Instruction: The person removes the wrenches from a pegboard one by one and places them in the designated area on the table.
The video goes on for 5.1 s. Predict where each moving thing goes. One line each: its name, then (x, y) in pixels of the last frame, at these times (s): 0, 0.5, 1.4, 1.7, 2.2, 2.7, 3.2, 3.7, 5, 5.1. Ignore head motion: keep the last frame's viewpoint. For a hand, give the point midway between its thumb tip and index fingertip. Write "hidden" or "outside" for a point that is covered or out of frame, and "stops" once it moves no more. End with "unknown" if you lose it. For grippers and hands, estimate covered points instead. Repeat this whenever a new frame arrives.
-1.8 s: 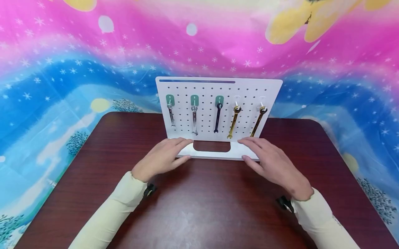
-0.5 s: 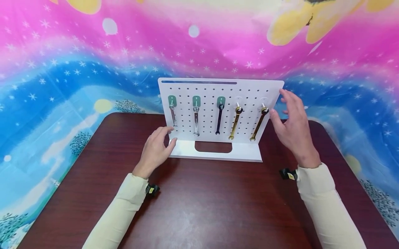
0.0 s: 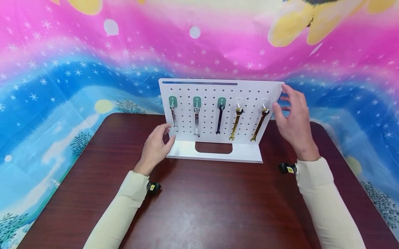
small silver wrench: (174, 118) (174, 118) (176, 120) (174, 120) (174, 123) (171, 124) (165, 128) (159, 141) (163, 150) (163, 150)
left hand: (175, 131) (177, 124) (179, 124) (176, 121) (177, 124) (175, 125) (167, 128) (162, 141) (164, 150) (164, 150)
right hand: (280, 94) (281, 88) stops

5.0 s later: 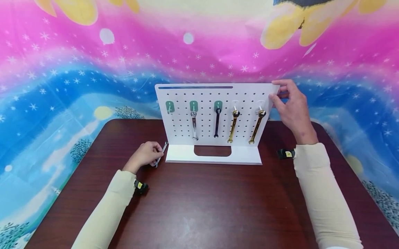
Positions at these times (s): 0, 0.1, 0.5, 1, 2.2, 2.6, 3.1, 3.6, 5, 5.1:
large silver wrench: (195, 126) (195, 126) (195, 126) (195, 126) (195, 126) (195, 128) (195, 131) (195, 135) (174, 145) (171, 147)
left hand: (163, 154) (163, 154) (164, 154) (169, 148) (197, 128) (198, 131) (197, 132) (196, 130) (177, 138) (174, 140)

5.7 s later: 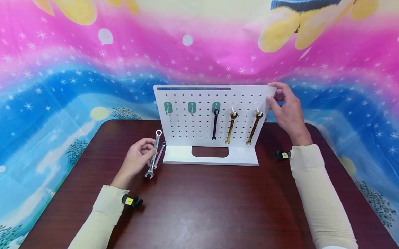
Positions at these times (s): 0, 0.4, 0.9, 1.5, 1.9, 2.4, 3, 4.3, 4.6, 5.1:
left hand: (158, 146) (153, 149) (151, 152) (152, 152) (153, 152) (154, 152) (155, 150) (206, 138) (211, 136) (216, 133)

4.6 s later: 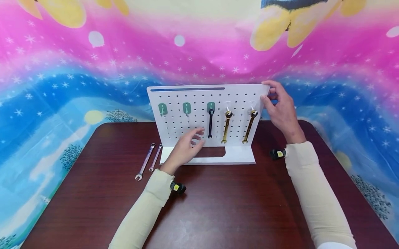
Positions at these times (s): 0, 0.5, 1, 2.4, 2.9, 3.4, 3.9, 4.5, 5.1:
purple wrench: (210, 124) (212, 124) (211, 127) (212, 132) (213, 132) (214, 133) (214, 132) (214, 131) (206, 135)
left hand: (207, 136) (212, 133) (213, 134) (215, 140) (216, 139) (218, 140) (218, 140) (218, 137) (210, 141)

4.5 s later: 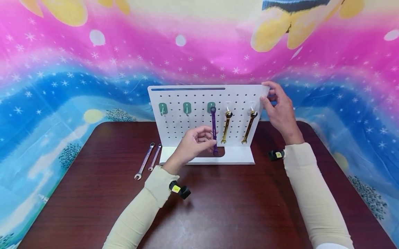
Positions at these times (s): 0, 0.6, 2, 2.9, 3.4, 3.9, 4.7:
purple wrench: (214, 131) (207, 135) (152, 151) (135, 161) (135, 161) (138, 161) (140, 161)
left hand: (218, 137) (210, 141) (154, 158) (137, 165) (136, 165) (139, 165) (139, 163)

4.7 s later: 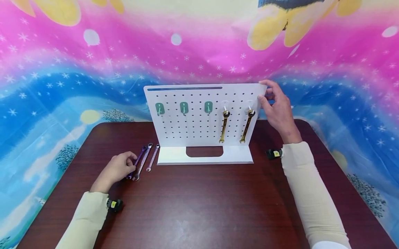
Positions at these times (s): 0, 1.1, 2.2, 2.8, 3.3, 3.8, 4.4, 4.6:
gold wrench: (224, 127) (224, 127) (224, 127) (224, 127) (225, 128) (226, 130) (227, 134) (227, 134)
left hand: (137, 164) (154, 160) (212, 144) (224, 133) (229, 134) (230, 138) (231, 141) (231, 142)

